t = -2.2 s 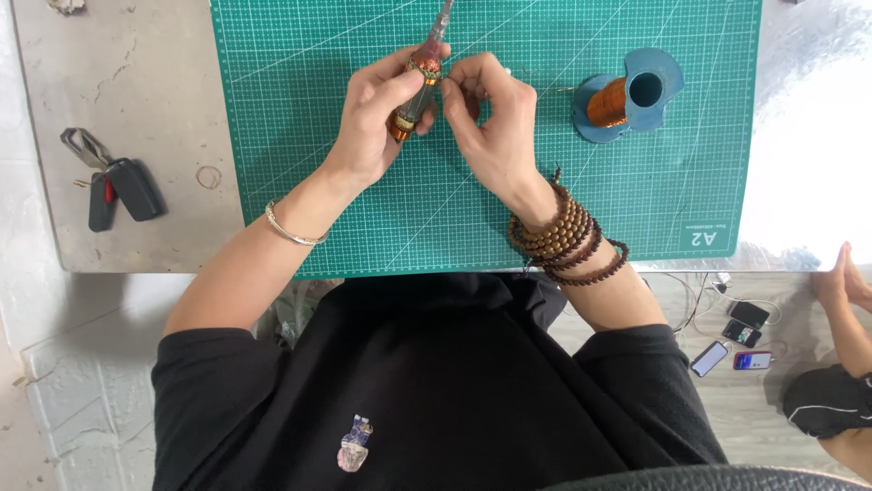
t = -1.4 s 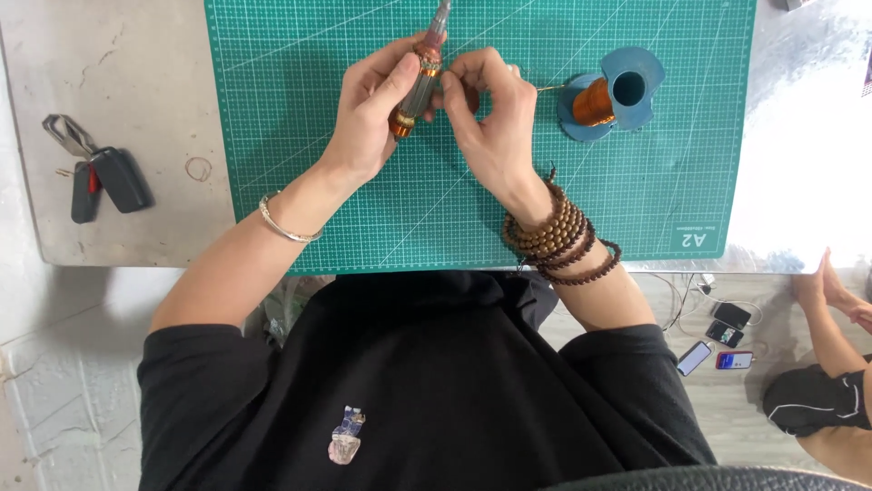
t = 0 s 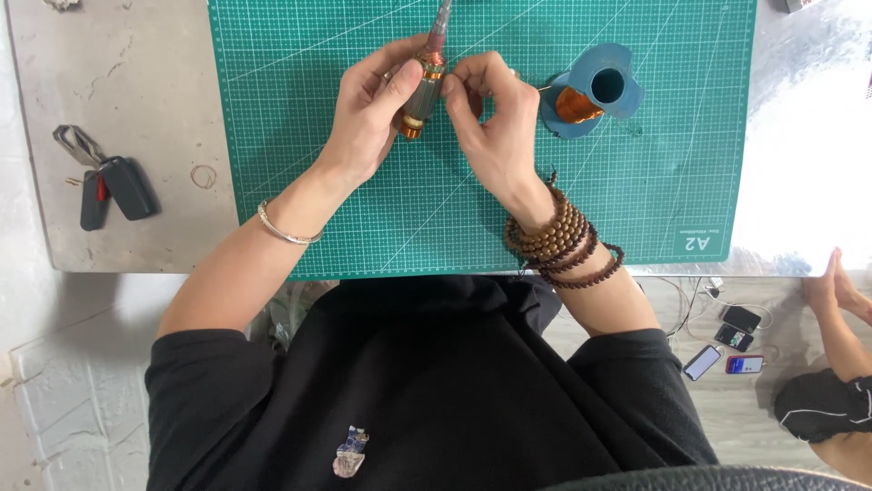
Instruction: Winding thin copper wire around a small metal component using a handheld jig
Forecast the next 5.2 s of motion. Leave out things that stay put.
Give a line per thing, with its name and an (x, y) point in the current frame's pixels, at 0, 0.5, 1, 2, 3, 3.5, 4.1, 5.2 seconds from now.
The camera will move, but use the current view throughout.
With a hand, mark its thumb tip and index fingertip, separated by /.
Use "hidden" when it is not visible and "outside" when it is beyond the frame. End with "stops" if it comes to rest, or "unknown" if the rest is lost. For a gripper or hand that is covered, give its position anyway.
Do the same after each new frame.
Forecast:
small motor armature with copper windings: (424, 93) (419, 95) (412, 100) stops
left hand: (417, 66)/(438, 42) (408, 57)/(442, 54) (414, 88)/(442, 75) (410, 86)/(443, 72) (414, 88)/(443, 64) (415, 99)/(438, 78) (410, 87)/(442, 55) (424, 95)/(445, 72)
right hand: (448, 77)/(455, 92) (443, 80)/(448, 92) (436, 91)/(441, 101) (436, 89)/(441, 99) (436, 89)/(441, 99) (435, 94)/(437, 104) stops

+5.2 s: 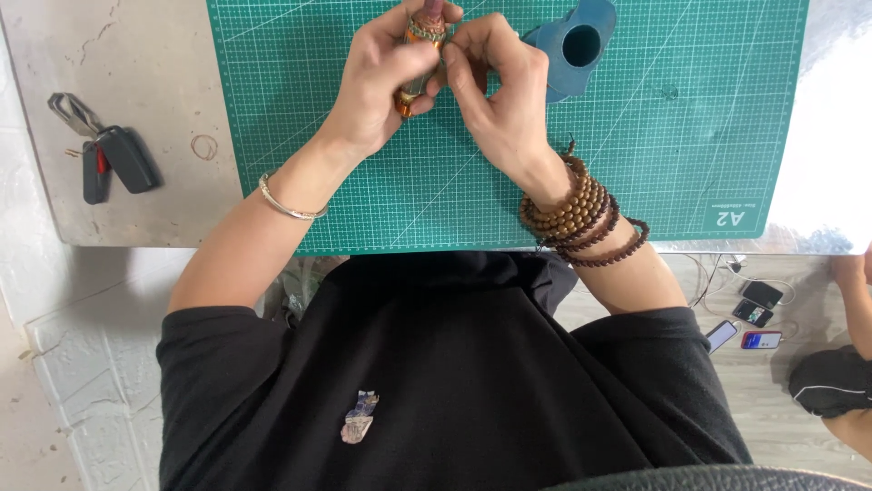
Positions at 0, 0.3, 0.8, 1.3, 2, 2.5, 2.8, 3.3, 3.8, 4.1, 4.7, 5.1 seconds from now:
left hand: (436, 50)/(460, 23) (419, 25)/outside (424, 42)/outside (424, 48)/(455, 15) (426, 44)/(459, 22) (418, 19)/(460, 2) (420, 46)/(457, 22) (425, 52)/(456, 25) (429, 56)/(460, 22) (424, 52)/(452, 38) (419, 21)/(458, 5) (448, 36)/outside

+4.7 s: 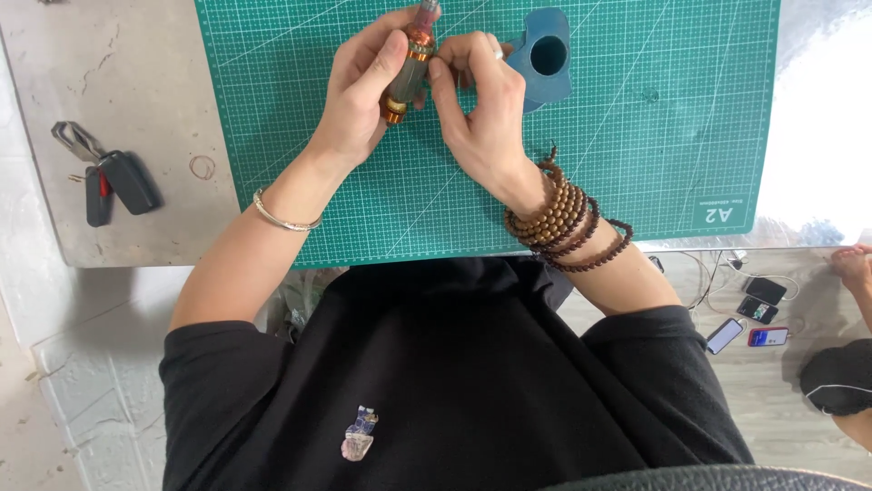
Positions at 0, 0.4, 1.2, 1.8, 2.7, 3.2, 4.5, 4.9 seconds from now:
small motor armature with copper windings: (409, 74) (411, 68) (377, 49) (351, 29) (364, 35) (391, 63) (392, 86) (395, 84)
blue spool of copper wire: (540, 63) (540, 63) (577, 73) (628, 99) (687, 85) (680, 78) stops
left hand: (401, 40)/(438, 23) (429, 53)/(435, 11) (379, 14)/outside outside outside (386, 32)/outside (395, 72)/(428, 50) (394, 47)/(441, 24)
right hand: (439, 61)/(442, 77) (441, 63)/(443, 69) (538, 76)/(570, 93) (632, 72)/(640, 89) (716, 24)/(734, 41) (405, 52)/(412, 63) (419, 69)/(430, 83) (419, 62)/(425, 79)

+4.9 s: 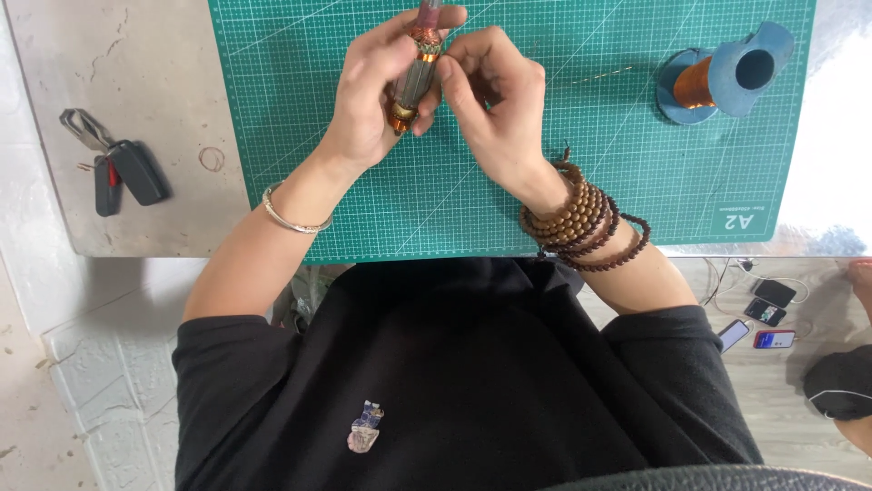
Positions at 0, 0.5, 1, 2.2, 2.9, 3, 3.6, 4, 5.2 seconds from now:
small motor armature with copper windings: (414, 79) (419, 71) (422, 66) stops
left hand: (415, 41)/(464, 16) (420, 53)/(455, 10) (418, 44)/(452, 29) (409, 29)/(446, 39) (428, 34)/outside (430, 37)/outside (418, 36)/(457, 13) (412, 24)/(454, 12) (413, 28)/outside
right hand: (441, 58)/(447, 76) (448, 48)/(451, 64) (448, 47)/(456, 63) (449, 47)/(459, 67) (448, 48)/(455, 65) (446, 46)/(454, 63) (443, 50)/(450, 71) (449, 48)/(456, 66) (450, 44)/(460, 64)

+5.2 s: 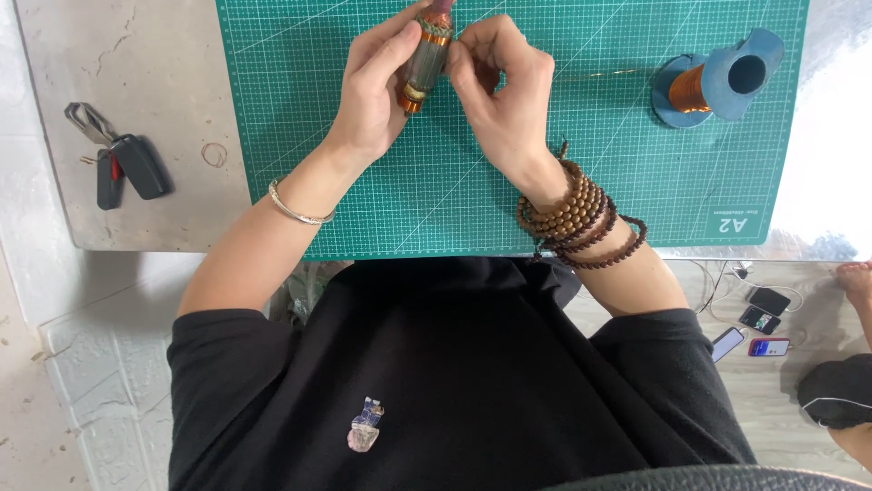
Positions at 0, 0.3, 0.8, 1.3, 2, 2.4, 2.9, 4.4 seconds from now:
left hand: (417, 27)/outside (413, 20)/(455, 8) (418, 21)/(451, 1) (423, 26)/(455, 2) (425, 30)/(457, 3) (422, 26)/(455, 8) (422, 26)/(454, 11) (421, 56)/(451, 24)

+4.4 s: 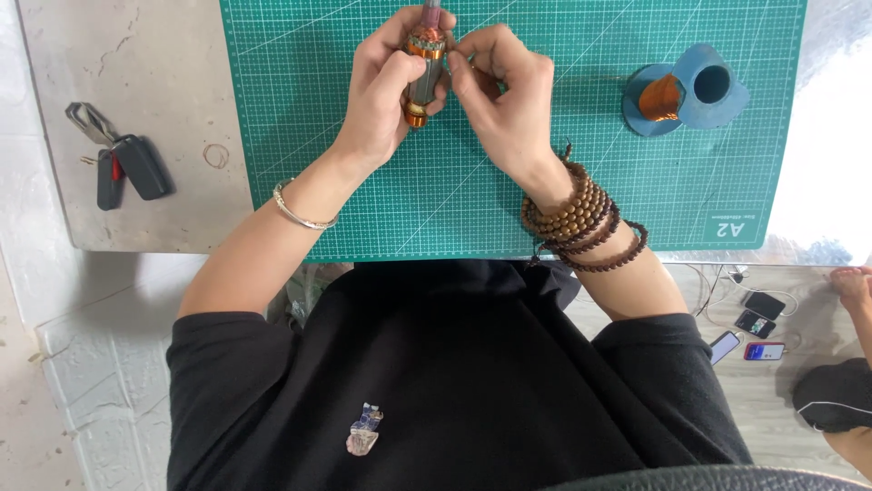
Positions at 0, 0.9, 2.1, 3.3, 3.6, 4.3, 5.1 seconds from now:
left hand: (424, 60)/(454, 29) (430, 69)/(450, 53) (422, 28)/(452, 7) (426, 55)/(455, 17) (432, 63)/(458, 23) (427, 42)/(465, 22) (427, 66)/(457, 33)

